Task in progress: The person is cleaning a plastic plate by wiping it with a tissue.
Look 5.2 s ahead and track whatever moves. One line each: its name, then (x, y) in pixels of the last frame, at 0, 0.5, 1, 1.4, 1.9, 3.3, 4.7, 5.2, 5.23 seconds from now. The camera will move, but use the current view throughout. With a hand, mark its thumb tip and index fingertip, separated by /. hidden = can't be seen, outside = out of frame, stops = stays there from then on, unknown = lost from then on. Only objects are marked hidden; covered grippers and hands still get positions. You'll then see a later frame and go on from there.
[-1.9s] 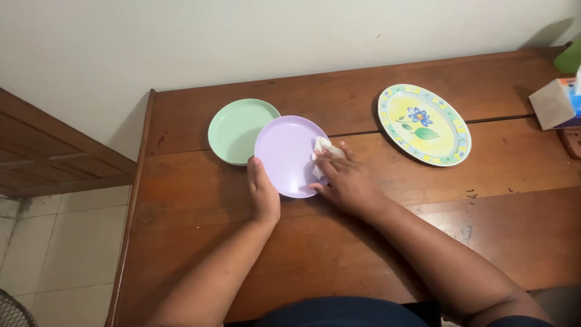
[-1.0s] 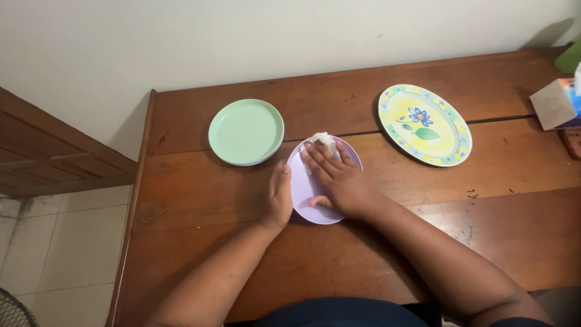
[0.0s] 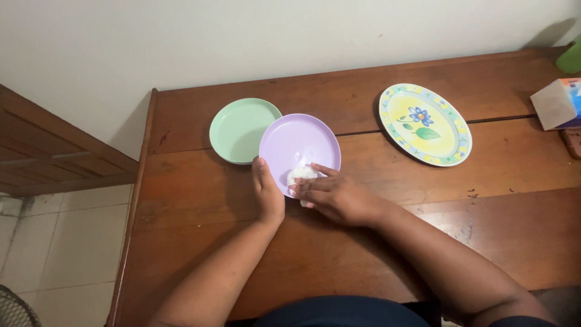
purple plastic plate: (300, 155) (287, 151) (287, 152) (285, 155) (306, 168) (318, 170) (323, 184) (301, 165) (300, 164)
crumpled white tissue: (301, 177) (309, 169) (319, 160) (311, 175) (331, 151) (299, 176) (308, 159) (331, 153) (330, 155)
left hand: (261, 157)/(261, 152) (246, 155)/(244, 154) (244, 137)/(253, 131) (244, 146)/(261, 142) (269, 152)/(288, 154) (275, 159)/(284, 155) (286, 161)/(302, 164) (265, 154)/(275, 151) (263, 154)/(275, 151)
right hand: (305, 204)/(297, 197) (310, 186)/(310, 187) (322, 183)/(317, 180) (313, 189)/(311, 191) (331, 166)/(330, 168) (302, 204)/(300, 201) (301, 204)/(299, 162) (311, 181)/(322, 157) (311, 182)/(323, 161)

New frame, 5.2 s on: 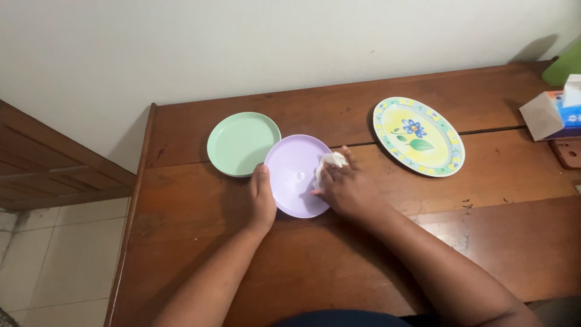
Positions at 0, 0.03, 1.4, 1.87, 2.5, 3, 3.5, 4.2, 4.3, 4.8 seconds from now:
purple plastic plate: (300, 176) (299, 175) (300, 173) (301, 175) (319, 189) (314, 182) (296, 168) (321, 188) (321, 188) (291, 167)
crumpled white tissue: (330, 164) (329, 166) (323, 167) (294, 198) (309, 160) (305, 165) (307, 173) (302, 164) (299, 169) (286, 191)
left hand: (264, 165)/(274, 163) (262, 166)/(274, 163) (265, 166)/(277, 162) (264, 166)/(276, 166) (288, 172)/(291, 168) (280, 167)/(286, 163) (261, 166)/(266, 162) (281, 177)/(288, 174) (280, 176)/(288, 173) (252, 163)/(259, 157)
right hand: (309, 192)/(320, 168) (309, 193)/(321, 172) (310, 203)/(319, 170) (291, 243)/(290, 213) (305, 215)/(302, 164) (302, 215)/(297, 174) (305, 226)/(301, 178) (303, 233)/(290, 179) (303, 237)/(288, 185) (306, 243)/(284, 205)

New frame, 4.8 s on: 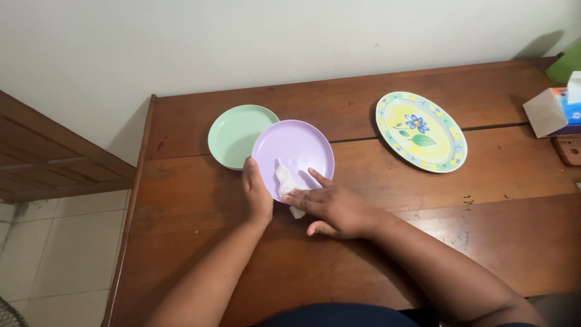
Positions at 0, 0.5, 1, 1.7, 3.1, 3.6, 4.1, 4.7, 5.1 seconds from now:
purple plastic plate: (292, 162) (292, 165) (319, 188) (305, 166) (318, 179) (321, 184) (318, 183) (311, 175) (321, 181)
crumpled white tissue: (288, 186) (319, 155) (310, 144) (284, 184) (308, 193) (315, 198) (314, 196) (289, 192) (291, 167)
left hand: (252, 157)/(260, 151) (255, 158)/(260, 153) (284, 167)/(298, 167) (265, 155)/(271, 151) (284, 160)/(297, 161) (288, 163)/(298, 159) (288, 165)/(296, 158) (276, 156)/(283, 155) (294, 167)/(299, 157)
right hand: (308, 238)/(285, 199) (303, 205)/(310, 166) (305, 217)/(300, 163) (292, 231)/(289, 204) (298, 210)/(299, 181) (317, 200)/(317, 190) (318, 185)/(314, 186) (290, 232)/(288, 198) (296, 236)/(292, 172)

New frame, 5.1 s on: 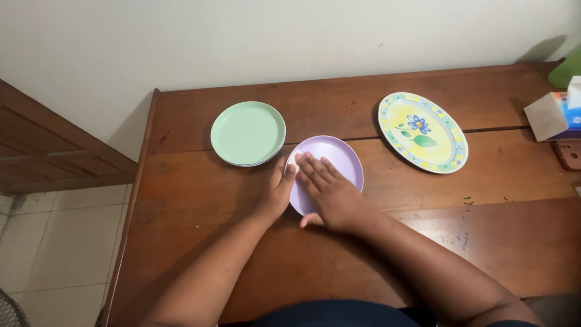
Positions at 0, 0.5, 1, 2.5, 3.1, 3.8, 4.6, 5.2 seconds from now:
purple plastic plate: (324, 178) (298, 156) (299, 157) (313, 170) (309, 166) (315, 175) (308, 168) (305, 162)
crumpled white tissue: (295, 163) (324, 150) (292, 192) (292, 197) (320, 146) (286, 178) (331, 162) (295, 195)
left hand: (297, 163)/(303, 154) (262, 152)/(271, 144) (259, 157)/(267, 148) (267, 158)/(280, 158) (267, 157)/(278, 155) (270, 157)/(288, 157) (272, 157)/(284, 153) (262, 156)/(274, 152)
right hand: (299, 232)/(296, 168) (309, 206)/(324, 156) (289, 225)/(295, 198) (297, 232)/(297, 213) (311, 205)/(319, 155) (299, 241)/(284, 189) (307, 190)/(326, 163) (293, 212)/(301, 203)

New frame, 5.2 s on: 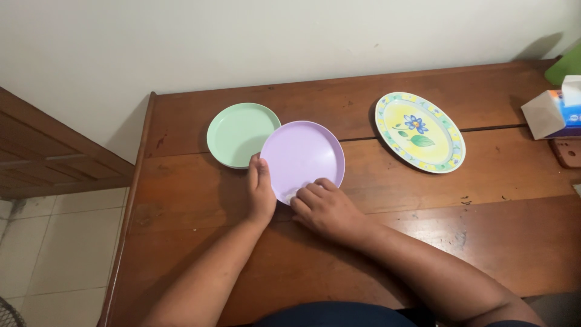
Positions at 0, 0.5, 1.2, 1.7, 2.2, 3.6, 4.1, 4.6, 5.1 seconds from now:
purple plastic plate: (302, 163) (300, 160) (297, 160) (303, 162) (314, 177) (318, 178) (313, 165) (314, 169) (313, 164)
crumpled white tissue: (292, 197) (302, 192) (308, 188) (324, 162) (293, 167) (325, 148) (293, 179) (327, 146) (291, 179)
left hand: (259, 158)/(271, 154) (253, 154)/(267, 150) (241, 156)/(292, 146) (276, 160)/(293, 149) (295, 173)/(310, 172) (310, 189)/(314, 177) (302, 176)/(304, 162) (310, 185)/(311, 169) (305, 185)/(307, 168)
right hand: (291, 214)/(299, 204) (302, 202)/(305, 201) (309, 197)/(308, 199) (302, 218)/(322, 168) (299, 238)/(289, 179) (310, 192)/(321, 154) (295, 225)/(295, 200) (316, 181)/(324, 156) (297, 214)/(293, 193)

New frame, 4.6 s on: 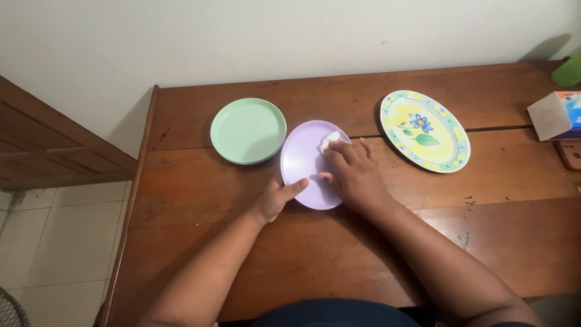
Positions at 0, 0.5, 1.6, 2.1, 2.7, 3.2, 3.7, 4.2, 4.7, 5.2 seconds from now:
purple plastic plate: (317, 164) (316, 159) (310, 152) (324, 164) (313, 158) (316, 159) (315, 159) (321, 165) (327, 169) (316, 160)
crumpled white tissue: (330, 142) (295, 173) (308, 155) (319, 145) (318, 168) (317, 152) (306, 171) (334, 140) (305, 156) (336, 147)
left hand: (313, 180)/(314, 165) (308, 180)/(310, 163) (301, 171)/(303, 156) (318, 190)/(315, 177) (311, 175)/(307, 162) (312, 172)/(310, 164) (312, 178)/(309, 161) (317, 182)/(318, 169) (316, 187)/(317, 182) (308, 176)/(308, 159)
right hand: (319, 176)/(327, 151) (299, 208)/(295, 188) (301, 209)/(303, 167) (309, 199)/(315, 158) (310, 193)/(317, 181) (314, 182)/(314, 164) (307, 195)/(304, 189) (322, 170)/(329, 148) (311, 189)/(302, 169) (321, 171)/(328, 153)

